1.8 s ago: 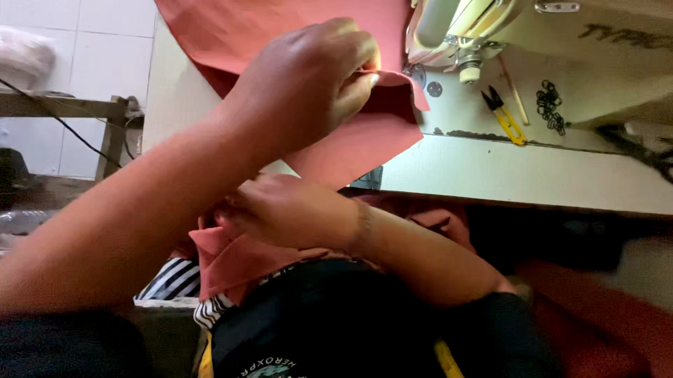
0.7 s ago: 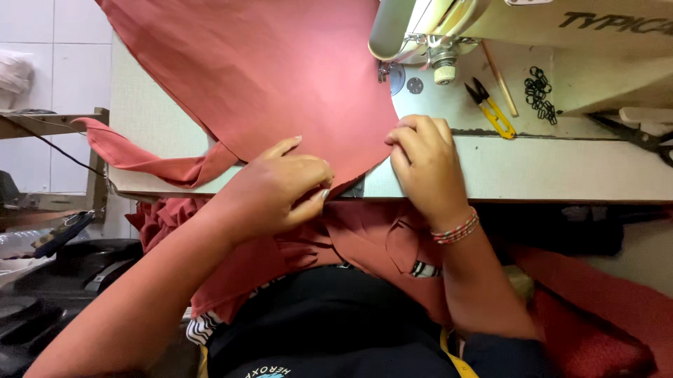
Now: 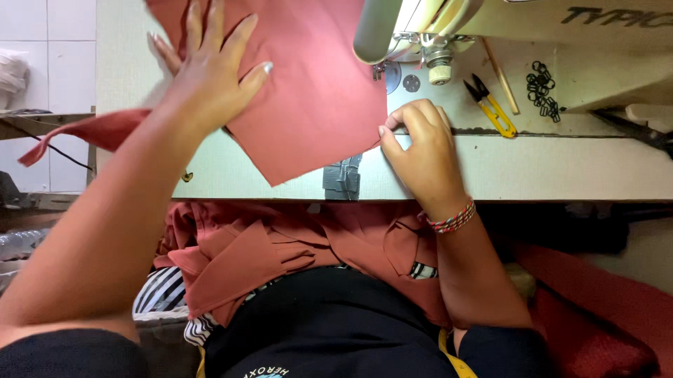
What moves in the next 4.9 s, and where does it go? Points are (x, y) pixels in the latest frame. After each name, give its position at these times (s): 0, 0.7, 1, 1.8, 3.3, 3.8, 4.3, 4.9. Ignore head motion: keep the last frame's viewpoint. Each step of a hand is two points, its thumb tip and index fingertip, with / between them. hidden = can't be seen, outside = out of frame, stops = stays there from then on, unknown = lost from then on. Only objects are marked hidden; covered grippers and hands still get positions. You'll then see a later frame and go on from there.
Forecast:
large coral fabric panel: (294, 68) (274, 72) (269, 71) (295, 79) stops
long coral fabric strip: (357, 242) (357, 242) (357, 242) (340, 248) (300, 141) (285, 110) (199, 171) (179, 178)
left hand: (267, 65)/(252, 19) (233, 110)/(221, 62) (213, 102)/(210, 54) (291, 238)/(307, 228) unknown
right hand: (388, 130)/(392, 130) (382, 123)/(391, 131) (379, 120)/(388, 118) (369, 262)/(374, 246) (551, 190)/(554, 182) (501, 124)/(500, 119) (399, 274)/(387, 259) (330, 214)/(336, 201)

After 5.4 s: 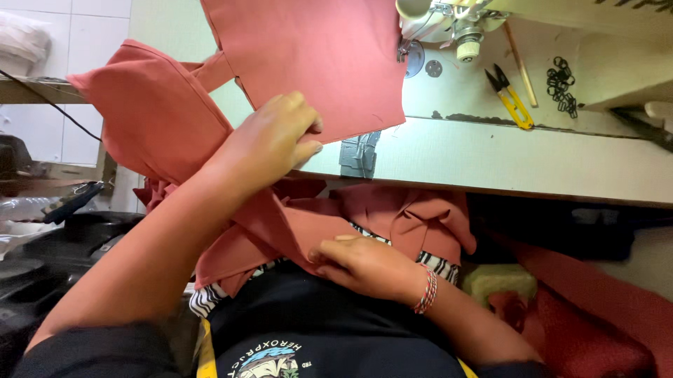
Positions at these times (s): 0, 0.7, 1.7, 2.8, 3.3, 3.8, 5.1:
large coral fabric panel: (310, 53) (312, 49) (316, 48) (373, 0) stops
long coral fabric strip: (168, 121) (166, 117) (167, 116) (181, 108) (236, 76) (182, 23) (200, 23)
left hand: (315, 144)/(307, 134) (315, 136)/(306, 136) (330, 137)/(312, 141) (355, 191)/(353, 191) (98, 42)/(121, 34) (312, 24)/outside (273, 87)/(274, 44)
right hand: (317, 273)/(323, 263) (318, 269)/(324, 262) (319, 268)/(324, 261) (340, 220)/(330, 218) (391, 138)/(388, 131) (393, 100)/(395, 96) (386, 94)/(394, 92)

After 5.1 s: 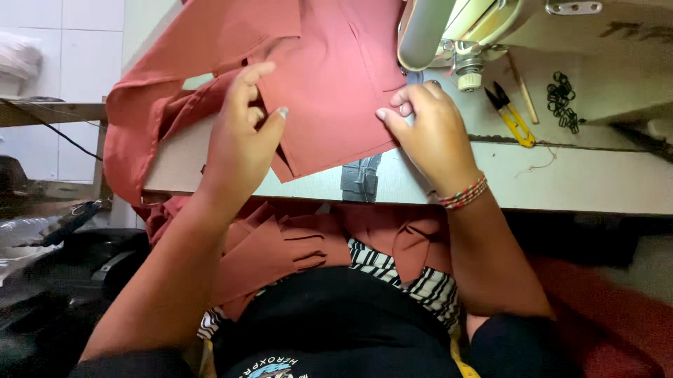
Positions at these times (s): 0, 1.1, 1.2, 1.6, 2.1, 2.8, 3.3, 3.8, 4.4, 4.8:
large coral fabric panel: (376, 31) (376, 31) (376, 31) (376, 31) (376, 31) (376, 31) (376, 31) outside outside outside
long coral fabric strip: (195, 53) (192, 56) (193, 56) (193, 52) (194, 52) (190, 53) (177, 58) (178, 53) (175, 87) (177, 87)
left hand: (272, 113)/(272, 70) (289, 148)/(284, 84) (289, 149)/(284, 84) (288, 149)/(286, 84) (298, 132)/(299, 102) (323, 105)/(348, 97) (369, 147)/(384, 127) (371, 154)/(358, 148) (375, 153)/(369, 147) (378, 153)/(387, 138)
right hand: (387, 113)/(395, 111) (395, 132)/(393, 129) (402, 128)/(400, 124) (400, 135)/(390, 134) (403, 139)/(396, 135) (402, 138)/(406, 132) (393, 129)/(399, 125) outside (301, 23)/(295, 12) (288, 46)/(288, 32)

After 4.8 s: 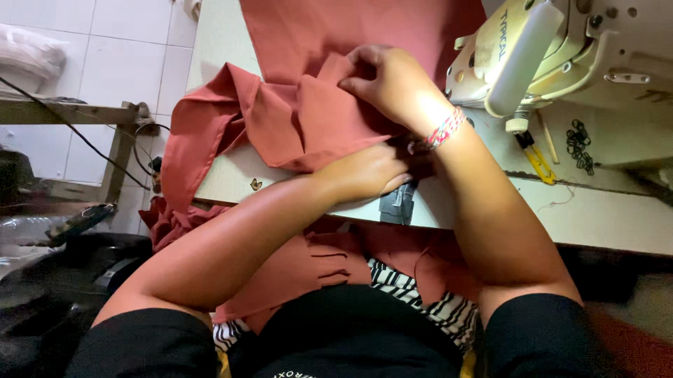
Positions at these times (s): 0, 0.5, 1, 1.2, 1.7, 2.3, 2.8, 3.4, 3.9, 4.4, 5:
large coral fabric panel: (326, 31) (382, 79) (383, 87) (382, 88) (372, 89) (366, 92) (364, 88) (363, 87) (362, 89) (366, 91) (370, 76)
long coral fabric strip: (231, 105) (237, 109) (256, 113) (260, 116) (251, 113) (249, 113) (247, 111) (248, 112) (248, 112) (246, 113) (247, 100)
left hand: (412, 181)/(420, 167) (435, 180)/(439, 171) (423, 193)/(436, 180) (429, 179)/(447, 170) (419, 177)/(426, 175) (419, 197)/(432, 174) (418, 181)/(430, 168) (421, 173)/(432, 162) (418, 174)/(429, 165) (419, 185)/(430, 167) (413, 164)/(432, 144)
right hand: (346, 79)/(348, 67) (389, 188)/(386, 175) (448, 170)/(448, 163) (450, 167)/(449, 166) (453, 173)/(448, 173) (456, 183)/(446, 175) (459, 174)/(448, 168) (459, 162)/(454, 160) (467, 170)/(455, 165) (457, 175)/(448, 168) (454, 160)/(443, 145)

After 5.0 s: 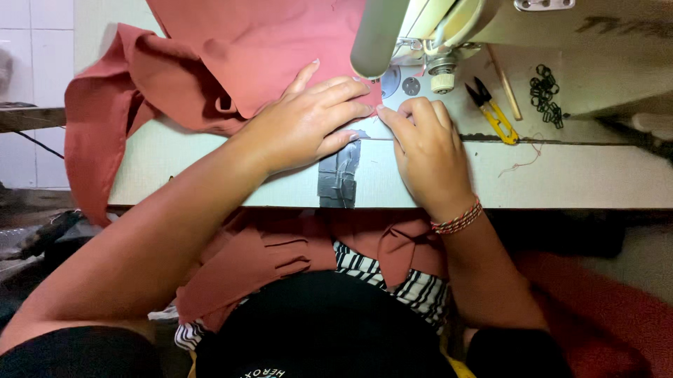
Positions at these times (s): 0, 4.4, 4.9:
large coral fabric panel: (273, 37) (268, 10) (261, 9)
long coral fabric strip: (126, 84) (144, 48) (127, 51)
left hand: (350, 136)/(369, 110) (349, 101)/(368, 85) (343, 101)/(356, 85)

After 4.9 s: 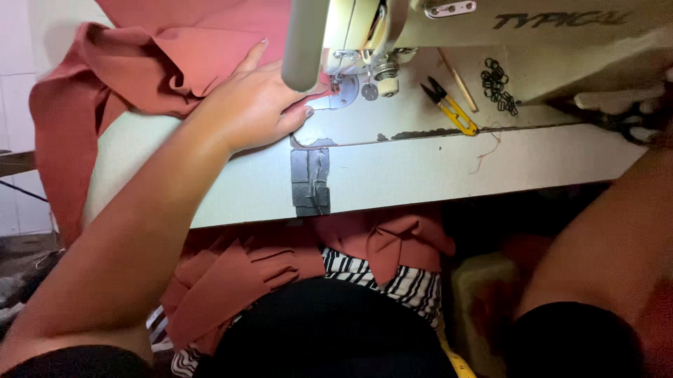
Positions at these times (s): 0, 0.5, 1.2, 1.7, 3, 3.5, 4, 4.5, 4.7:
large coral fabric panel: (216, 31) (237, 57) (201, 128) (199, 132) (190, 123) (196, 123) (191, 118) (187, 97) (186, 90)
long coral fabric strip: (89, 84) (63, 124) (157, 249) (159, 248) (169, 254) (191, 253) (192, 244) (186, 193) (180, 189)
left hand: (306, 108)/(317, 92) (225, 115)/(243, 90) (288, 200)/(292, 195) (302, 207)/(293, 205) (299, 196)/(301, 189) (338, 201)/(339, 201) (335, 185)/(334, 182) (329, 142)/(326, 135) (326, 134)/(321, 133)

